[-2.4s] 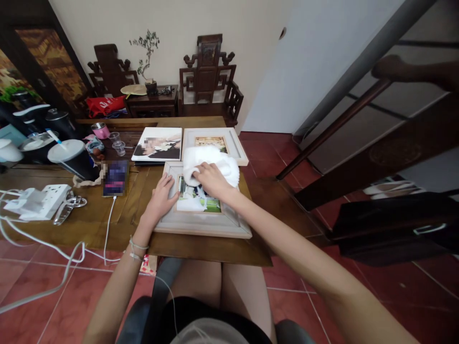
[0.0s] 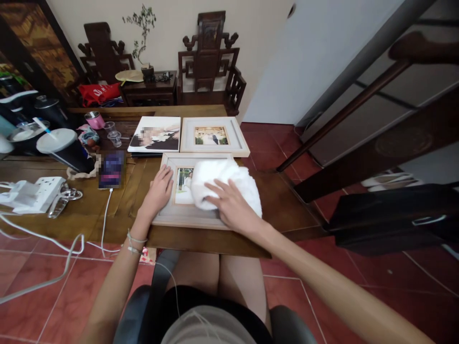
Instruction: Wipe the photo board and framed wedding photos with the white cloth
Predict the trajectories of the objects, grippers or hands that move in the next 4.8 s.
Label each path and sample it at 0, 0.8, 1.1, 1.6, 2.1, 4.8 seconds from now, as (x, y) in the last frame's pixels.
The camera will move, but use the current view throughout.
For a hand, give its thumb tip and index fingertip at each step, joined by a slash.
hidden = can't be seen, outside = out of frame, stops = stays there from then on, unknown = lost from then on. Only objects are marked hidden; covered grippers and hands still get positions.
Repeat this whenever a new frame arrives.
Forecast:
white fluffy cloth: (224, 186) (217, 199) (219, 160) (211, 209) (201, 173) (230, 172)
right hand: (226, 204)/(204, 199) (222, 220)/(195, 214) (214, 180)/(196, 170) (213, 233)/(188, 227) (189, 195)/(176, 192) (239, 188)/(213, 182)

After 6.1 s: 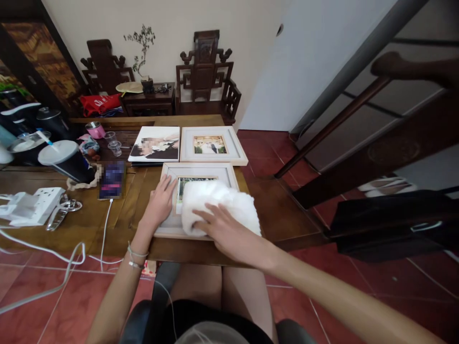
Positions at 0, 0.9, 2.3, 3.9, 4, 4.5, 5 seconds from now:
white fluffy cloth: (218, 208) (200, 205) (240, 221) (222, 164) (240, 163) (245, 195) (244, 200)
right hand: (219, 231)/(194, 226) (195, 231)/(176, 229) (223, 240)/(206, 240) (217, 176)/(206, 178) (232, 177)/(219, 178) (249, 216)/(224, 214) (248, 230)/(223, 225)

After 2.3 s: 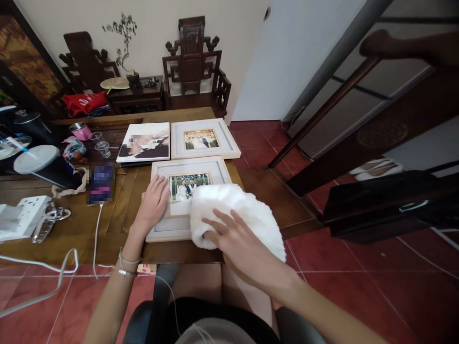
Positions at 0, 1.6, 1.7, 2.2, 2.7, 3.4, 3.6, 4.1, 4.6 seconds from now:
white fluffy cloth: (233, 218) (213, 160) (231, 158) (237, 190) (236, 196) (223, 171) (232, 205) (212, 165) (221, 225)
right hand: (217, 239)/(201, 240) (209, 173)/(198, 175) (224, 172)/(211, 175) (242, 212)/(217, 212) (242, 226)/(217, 223) (220, 194)/(205, 192) (241, 235)/(210, 235) (219, 184)/(198, 180) (241, 251)/(201, 247)

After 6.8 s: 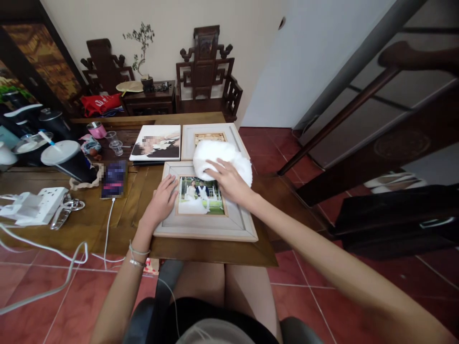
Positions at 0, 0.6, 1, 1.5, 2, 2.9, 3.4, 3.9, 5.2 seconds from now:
white fluffy cloth: (222, 162) (223, 220) (200, 170) (234, 208) (222, 210) (256, 195) (208, 156) (241, 162) hidden
left hand: (177, 191)/(181, 182) (177, 190)/(180, 181) (176, 186)/(176, 172) (176, 187)/(178, 179) stops
right hand: (227, 183)/(203, 176) (230, 239)/(200, 238) (193, 187)/(177, 186) (232, 231)/(207, 231) (220, 233)/(197, 233) (260, 217)/(234, 219) (201, 174)/(184, 176) (233, 175)/(221, 180) unknown

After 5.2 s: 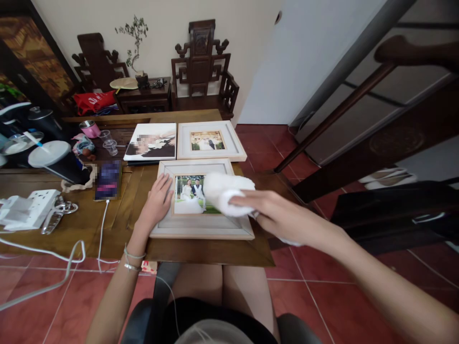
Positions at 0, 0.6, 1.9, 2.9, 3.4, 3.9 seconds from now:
white fluffy cloth: hidden (229, 196) (213, 191) (197, 173) (206, 210) (213, 215)

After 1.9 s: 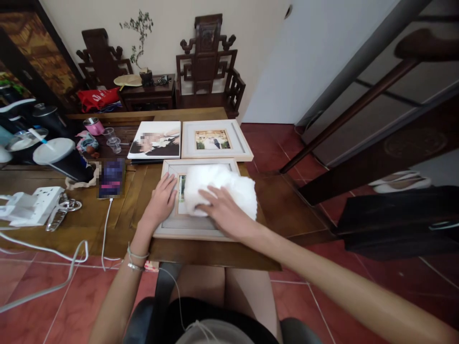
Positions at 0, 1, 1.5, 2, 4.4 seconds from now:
white fluffy cloth: (219, 191) (202, 173) (210, 210) (218, 216) hidden
right hand: (219, 209)/(197, 206) (194, 190)/(178, 188) (202, 238)/(185, 235) (205, 240)/(188, 240) unknown

